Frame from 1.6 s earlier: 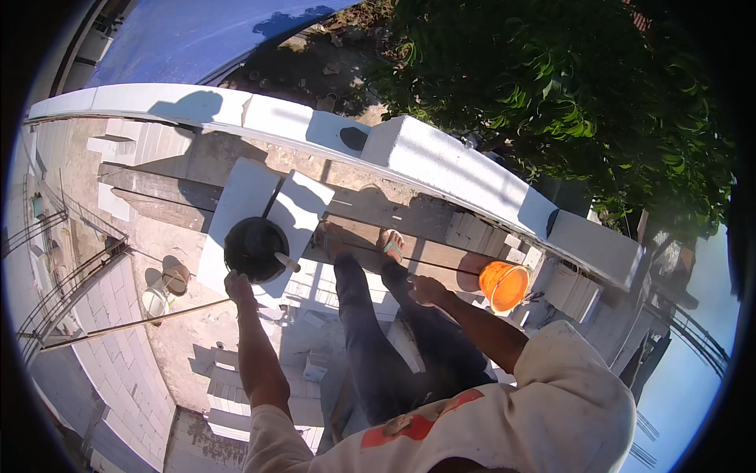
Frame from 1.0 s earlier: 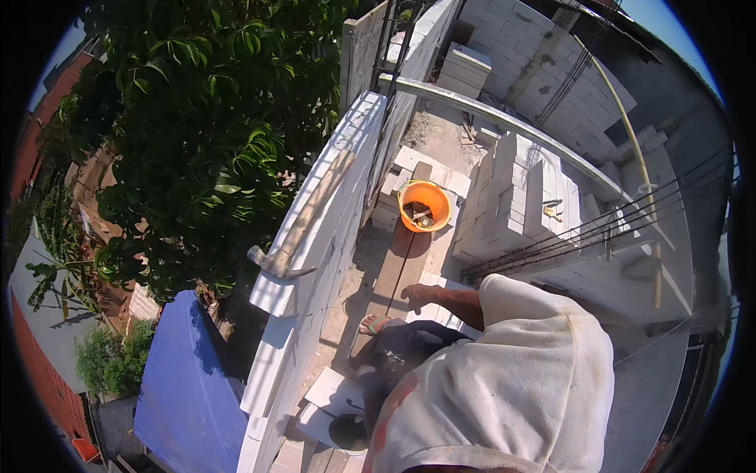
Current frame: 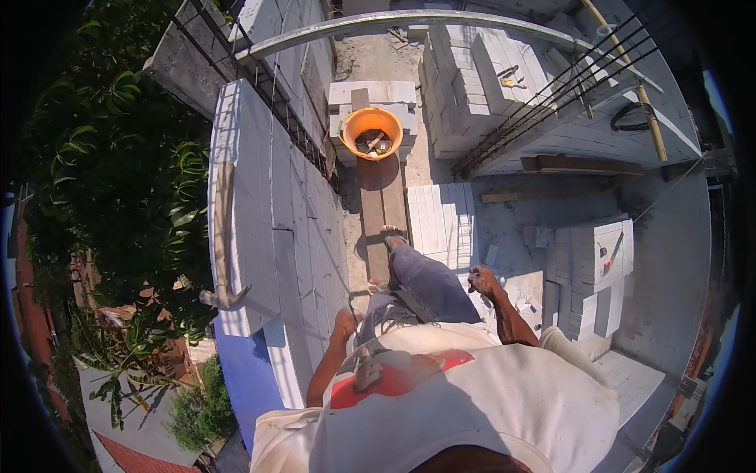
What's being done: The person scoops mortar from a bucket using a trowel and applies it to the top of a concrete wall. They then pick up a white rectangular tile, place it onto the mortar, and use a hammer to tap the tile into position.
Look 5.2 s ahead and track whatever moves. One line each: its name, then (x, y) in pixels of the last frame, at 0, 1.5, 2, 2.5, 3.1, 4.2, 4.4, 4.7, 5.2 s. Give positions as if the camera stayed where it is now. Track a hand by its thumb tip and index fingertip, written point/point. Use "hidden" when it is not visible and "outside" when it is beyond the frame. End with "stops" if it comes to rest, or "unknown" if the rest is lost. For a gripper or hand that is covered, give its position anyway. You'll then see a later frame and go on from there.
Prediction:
bundle of thin tie wire: hidden (564, 50) (515, 28) (501, 29) (494, 20) (508, 5) (517, 5) outside outside
single strand of tie wire: hidden hidden hidden hidden hidden (576, 92) (568, 47) (580, 56) (562, 67)
left hand: (362, 314)/(354, 320) (446, 96)/(446, 96) (517, 49)/(517, 56) (501, 49)/(503, 53) (497, 32)/(501, 40) (505, 15)/(513, 23) (520, 16)/(526, 24) outside outside
right hand: (469, 279)/(470, 272) (562, 46)/(562, 50) (516, 36)/(517, 41) (508, 37)/(507, 42) (505, 36)/(505, 41) (665, 94)/(659, 87) (622, 52)/(611, 47) (696, 123)/(694, 122) (698, 188)/(697, 185)

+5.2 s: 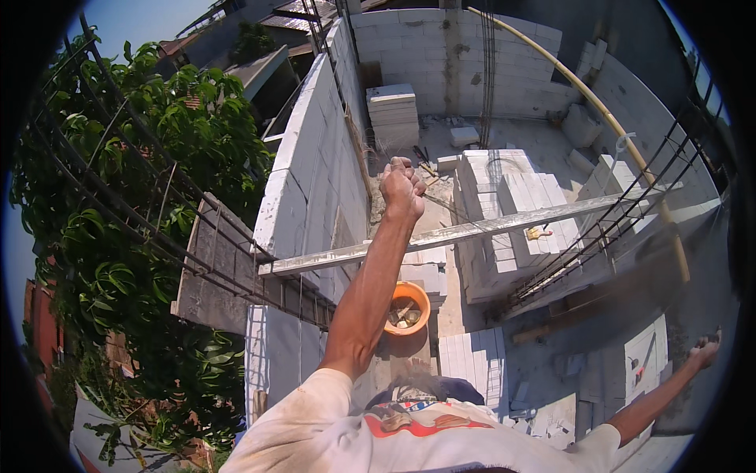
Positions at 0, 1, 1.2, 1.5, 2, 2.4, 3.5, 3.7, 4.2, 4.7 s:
bundle of thin tie wire: (461, 216) (444, 234) (442, 235) (441, 246) (403, 285) hidden hidden hidden hidden hidden
single strand of tie wire: (579, 284) (658, 314) (693, 267) (712, 234) (436, 44) (232, 113) (176, 230) (189, 227) (220, 219) (251, 213)
left hand: (393, 155)/(404, 160) (461, 243)/(455, 248) (458, 245)/(449, 248) (455, 253)/(431, 250) (229, 342)/(221, 333) (140, 315)/(135, 311) (184, 260)/(180, 254) (178, 268)/(178, 262) (222, 328)/(220, 322) (223, 322)/(216, 314)
right hand: (714, 321)/(714, 316) (655, 328)/(655, 322) (681, 285)/(681, 285) (704, 231)/(696, 239) (455, 42)/(461, 35) (238, 80)/(240, 75) (179, 216)/(166, 206) (190, 211)/(180, 206) (245, 202)/(249, 201) (255, 209)/(258, 205)

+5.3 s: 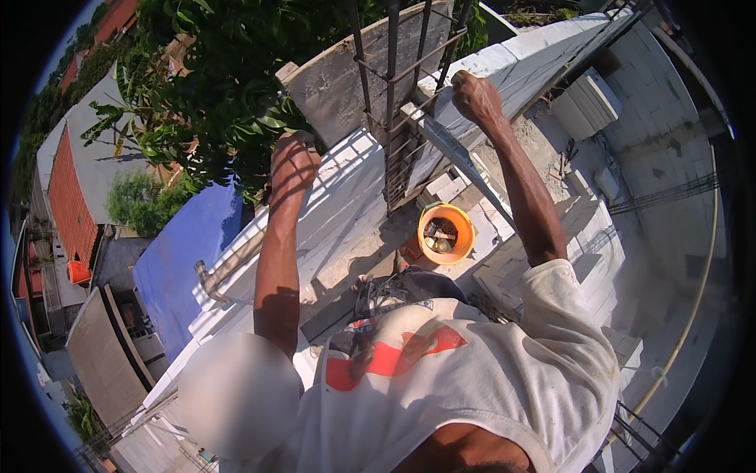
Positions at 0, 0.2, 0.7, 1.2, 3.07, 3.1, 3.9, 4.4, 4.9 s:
single strand of tie wire: (435, 92) (441, 88) (452, 91) (430, 115) (389, 146) (390, 146) (395, 154) (391, 138) (393, 144)
left hand: (309, 145)/(306, 146) (306, 149)/(302, 147) (317, 151)/(314, 146) (315, 160)/(312, 157) (377, 145)/(382, 150) (377, 145)/(382, 150) (388, 154)/(389, 157) (370, 152)/(369, 145) (371, 152)/(368, 155)
right hand: (459, 89)/(457, 83) (462, 88)/(461, 80) (475, 96)/(470, 87) (447, 116)/(452, 114) (396, 140)/(402, 143) (396, 140)/(402, 144) (412, 163)/(407, 152) (411, 146)/(409, 135) (408, 149)/(407, 138)

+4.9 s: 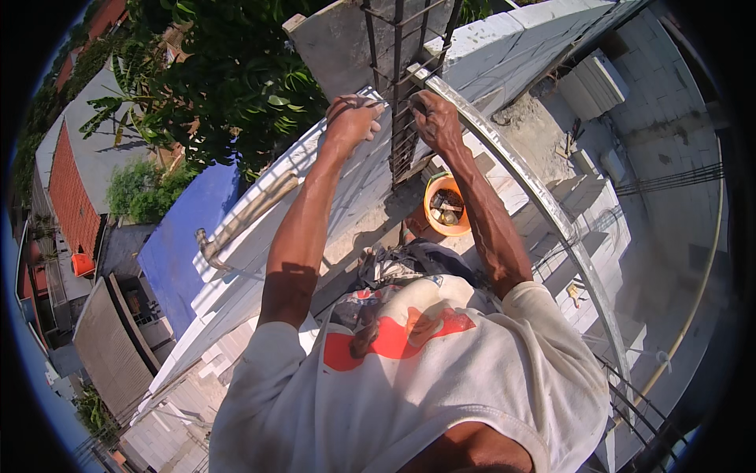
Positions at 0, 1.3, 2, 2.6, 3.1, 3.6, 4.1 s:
single strand of tie wire: (399, 104) (400, 131) (394, 102) (394, 112) (402, 114) (394, 100) (402, 111)
left hand: (377, 111)/(374, 115) (327, 111)/(303, 103) (352, 103)/(330, 98) (362, 102)/(335, 101) (378, 102)/(312, 85) (379, 100)/(324, 94) (374, 105)/(329, 97)
right hand: (415, 109)/(414, 98) (428, 120)/(413, 120) (397, 108)/(399, 107) (399, 115)/(411, 119) (408, 127)/(415, 125) (399, 117)/(404, 111) (413, 109)/(415, 115)

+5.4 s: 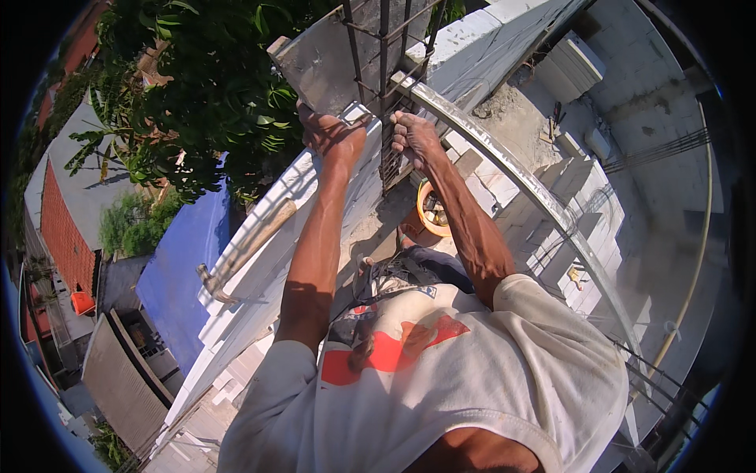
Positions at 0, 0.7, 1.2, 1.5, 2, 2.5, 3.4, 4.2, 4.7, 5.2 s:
black mortar bucket: hidden hidden hidden hidden (292, 371) (292, 371) (292, 371) (292, 371) (292, 371) (279, 386)
left hand: (358, 120)/(326, 118) (355, 116)/(329, 116) (363, 113)/(331, 117) (356, 129)/(311, 115) (387, 296)/(377, 289) (359, 312)/(357, 313) (349, 350)/(354, 347) (327, 364)/(333, 366) (306, 370)/(313, 368) (273, 376)/(285, 379)
right hand: (397, 112)/(393, 119) (403, 103)/(399, 111) (395, 123)/(387, 132) (434, 159)/(425, 168) (444, 239)/(443, 242) (358, 262)/(355, 260) (322, 297)/(319, 290) (370, 283)/(363, 280) (359, 273)/(352, 267) (309, 322)/(307, 316)

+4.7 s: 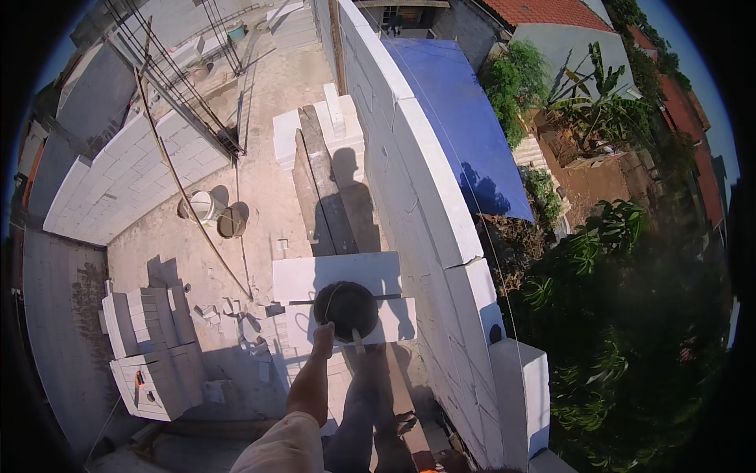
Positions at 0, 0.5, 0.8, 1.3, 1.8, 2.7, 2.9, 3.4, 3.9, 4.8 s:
black mortar bucket: (345, 311) (351, 323) (376, 376) (412, 434) (384, 371) (275, 298) (265, 250) (273, 124) (297, 54) (337, 110)
trowel with wooden handle: (356, 337) (366, 363) (371, 422) (377, 420) (383, 417) (305, 345) (292, 289) (311, 135) (319, 80) (337, 125)
left hand: (336, 322)/(334, 327) (377, 334)/(361, 344) (392, 386)/(378, 390) (416, 458)/(410, 439) (382, 413)/(343, 373) (256, 329)/(248, 323) (243, 280)/(234, 283) (243, 137)/(238, 134) (275, 54)/(264, 52) (312, 89)/(306, 87)
right hand: (433, 453)/(439, 444) (441, 446)/(443, 436) (426, 428)/(433, 410) (443, 424)/(415, 426) (438, 384)/(405, 382) (306, 362)/(330, 330) (291, 315)/(310, 285) (319, 143)/(327, 134) (323, 93)/(325, 84) (318, 146)/(326, 156)

